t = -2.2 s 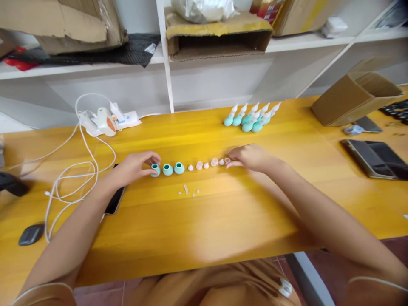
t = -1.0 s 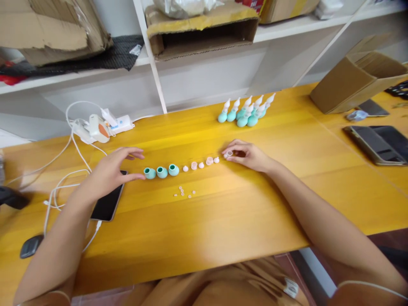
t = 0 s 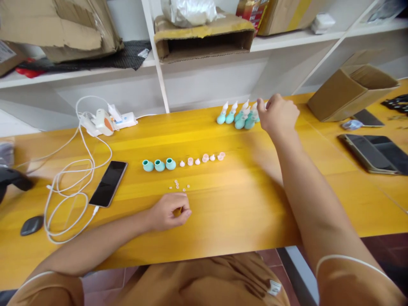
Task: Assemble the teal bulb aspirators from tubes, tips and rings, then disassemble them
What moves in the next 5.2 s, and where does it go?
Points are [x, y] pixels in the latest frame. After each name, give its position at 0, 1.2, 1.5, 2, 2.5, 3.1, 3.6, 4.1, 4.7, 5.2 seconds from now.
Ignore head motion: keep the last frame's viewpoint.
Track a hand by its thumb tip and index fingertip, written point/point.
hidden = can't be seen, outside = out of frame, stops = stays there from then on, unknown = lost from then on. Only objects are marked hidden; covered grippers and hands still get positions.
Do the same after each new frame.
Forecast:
teal bulb: [249, 123] [187, 184] [178, 191] [175, 192] [175, 193] [177, 190] [169, 192] [170, 193] [182, 198] [181, 196]
clear plastic tube: [253, 116] [196, 169] [185, 180] [183, 187] [184, 188] [184, 186] [179, 190] [180, 191] [189, 196] [188, 194]
white nozzle tip: hidden [203, 161] [188, 174] [188, 184] [189, 182] [194, 175] [185, 189] [186, 188] [213, 167] [230, 155]
left hand: [190, 210]/[182, 217] [169, 195]/[168, 182] [183, 192]/[184, 183] [187, 191]/[181, 189] [182, 190]/[183, 188] [182, 187]/[180, 187] [186, 196]/[180, 188] [182, 193]/[180, 188] [182, 194]/[185, 192] [181, 193]/[185, 191]
right hand: [258, 103]/[265, 110] [203, 153]/[202, 178] [186, 168]/[188, 187] [184, 185]/[194, 193] [189, 179]/[198, 189] [192, 173]/[202, 181] [186, 193]/[190, 199] [187, 190]/[193, 197] [229, 152]/[252, 154] [231, 156]/[239, 160]

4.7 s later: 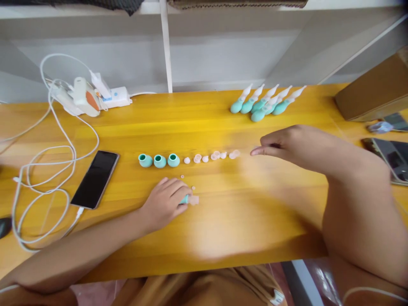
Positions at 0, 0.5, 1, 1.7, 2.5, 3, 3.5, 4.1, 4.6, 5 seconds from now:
teal bulb: [184, 200] [184, 197] [181, 194] [187, 201] [169, 163] [128, 156] [131, 161] stops
clear plastic tube: [194, 200] [193, 197] [193, 191] [209, 205] [263, 140] [257, 147] [253, 152] stops
white nozzle tip: [226, 168] [243, 153] [240, 155] stops
teal bulb: [258, 116] [258, 116] [258, 116] [258, 116] [258, 116] [258, 116] [258, 116] [258, 116] [284, 101] [184, 200]
clear plastic tube: [268, 107] [268, 107] [268, 107] [268, 107] [268, 107] [268, 107] [268, 107] [268, 107] [299, 88] [187, 193]
white nozzle tip: [274, 100] [274, 100] [274, 100] [274, 100] [274, 100] [274, 100] [274, 100] [291, 88] [310, 74] [188, 188]
left hand: [186, 197]/[189, 195] [184, 195]/[190, 193] [181, 197]/[191, 188] [196, 215]/[193, 190] [170, 166]/[165, 145] [124, 159]/[125, 153] [126, 162]/[129, 157] [129, 160]/[130, 155] [152, 195]/[159, 171] [189, 200]/[191, 192]
right hand: [250, 151]/[277, 156] [245, 154]/[253, 158] [241, 158]/[256, 157] [195, 207]/[213, 212] [257, 142]/[281, 150] unknown

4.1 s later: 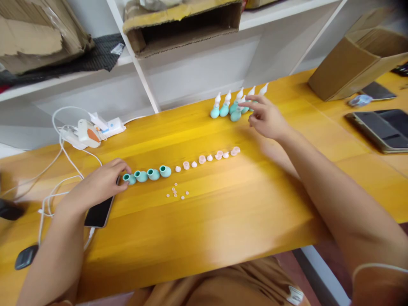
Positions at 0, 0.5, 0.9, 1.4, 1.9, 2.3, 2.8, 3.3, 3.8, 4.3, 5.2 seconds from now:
teal bulb: [236, 116] [249, 104] [177, 206] [176, 205] [179, 205] [175, 204] [173, 200] [164, 204] [166, 204] stops
clear plastic tube: [243, 107] [255, 92] [176, 199] [183, 206] [186, 204] [183, 202] [181, 198] [172, 205] stops
white nozzle tip: [251, 92] [259, 81] [175, 194] [188, 206] [189, 202] [195, 195] [195, 186] [181, 200] stops
left hand: [128, 179]/[129, 174] [140, 203]/[143, 183] [181, 206]/[181, 198] [184, 209]/[180, 201] [180, 203]/[180, 202] [177, 199]/[175, 200] [178, 197]/[175, 196] [182, 204]/[179, 200] [184, 208]/[180, 203] [183, 207]/[180, 203] [180, 204]/[178, 203]
right hand: [252, 117]/[238, 108] [257, 104]/[243, 94] [194, 197]/[182, 207] [184, 214]/[197, 208] [186, 208]/[201, 206] [191, 190]/[206, 200] [191, 183]/[207, 190] [180, 203]/[197, 204] [182, 207]/[195, 208] [182, 205]/[197, 207] [181, 203]/[197, 207]

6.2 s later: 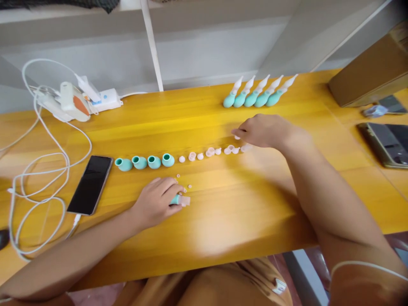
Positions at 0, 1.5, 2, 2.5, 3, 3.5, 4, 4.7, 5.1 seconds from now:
teal bulb: [175, 200] [180, 199] [153, 139] [155, 143] [162, 148] stops
clear plastic tube: [185, 201] [225, 178] [249, 132] [245, 135] stops
teal bulb: [251, 100] [251, 100] [251, 100] [251, 100] [251, 100] [251, 100] [251, 97] [213, 172] [173, 187]
clear plastic tube: [258, 91] [258, 91] [258, 91] [258, 91] [258, 91] [258, 91] [260, 85] [221, 147] [184, 181]
white nozzle tip: [265, 82] [265, 82] [265, 82] [265, 82] [265, 82] [265, 82] [256, 94] [230, 133] [196, 179]
left hand: [181, 196]/[181, 192] [184, 206]/[180, 200] [154, 143]/[146, 132] [158, 145]/[154, 137] [163, 148]/[158, 142] [166, 146]/[163, 144] [157, 144]/[159, 145] [183, 198]/[183, 176] [183, 188]/[186, 183]
right hand: [234, 131]/[242, 137] [226, 171]/[236, 182] [243, 130]/[253, 134] [239, 128]/[246, 128] [245, 131]/[251, 132] [254, 119]/[259, 124] [269, 96]/[265, 76] [245, 139]/[226, 137] [203, 182]/[202, 177]

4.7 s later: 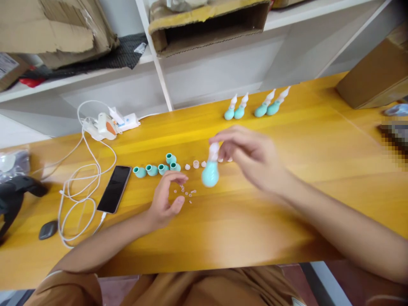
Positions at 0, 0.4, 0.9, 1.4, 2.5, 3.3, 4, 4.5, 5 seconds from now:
teal bulb: [210, 175] [180, 190] [179, 196] [178, 195] [173, 197] [182, 199] [177, 192] [180, 211] [146, 149]
clear plastic tube: [214, 154] [189, 185] [188, 193] [188, 192] [182, 202] [191, 202] [188, 192] [206, 181] hidden
white nozzle tip: [215, 143] [197, 182] [194, 193] [196, 193] [191, 198] [223, 148] [220, 150] stops
left hand: [184, 196]/[185, 179] [187, 190]/[190, 186] [191, 197]/[187, 192] [187, 197]/[187, 193] [190, 205]/[183, 196] [190, 198]/[188, 196] [180, 196]/[182, 185] [181, 210]/[184, 206] [149, 148]/[146, 140]
right hand: [230, 147]/[212, 146] [201, 184]/[202, 180] [194, 194]/[199, 197] [198, 191]/[202, 197] [193, 198]/[193, 202] [221, 142]/[234, 148] [186, 169]/[206, 173] [193, 164]/[209, 187] [225, 134]/[238, 141]

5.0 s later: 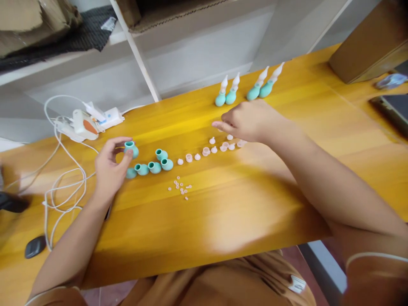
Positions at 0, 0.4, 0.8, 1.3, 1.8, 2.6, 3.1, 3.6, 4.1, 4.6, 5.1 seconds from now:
teal bulb: [131, 149] [143, 154] [148, 157] stops
teal bulb: [231, 98] [231, 98] [231, 98] [231, 98] [231, 98] [238, 78] [156, 179] [162, 186] [165, 186] [162, 196] [162, 214]
clear plastic tube: [234, 88] [234, 88] [234, 88] [234, 88] [234, 88] [245, 58] [162, 171] [172, 186] [176, 190] [173, 202] [170, 230]
white nozzle tip: [237, 80] [237, 80] [237, 80] [237, 80] [237, 80] [252, 37] [166, 167] [180, 185] [185, 190] [185, 193] [183, 215]
left hand: [134, 148]/[129, 139] [145, 155]/[142, 149] [148, 158]/[147, 152] [148, 159]/[148, 156] [147, 159]/[147, 157] [130, 164]/[131, 162] [160, 183]/[164, 170] [175, 189]/[163, 182] [171, 191]/[164, 186] [174, 196]/[166, 192] [179, 217]/[172, 216]
right hand: [216, 123]/[230, 129] [212, 135]/[231, 138] [213, 134]/[231, 137] [221, 113]/[237, 119] [249, 95]/[239, 79] [248, 81]/[236, 53] [184, 173]/[164, 165] [173, 194]/[185, 190] [185, 196]/[190, 187] [185, 201]/[194, 189] [184, 227]/[190, 210]

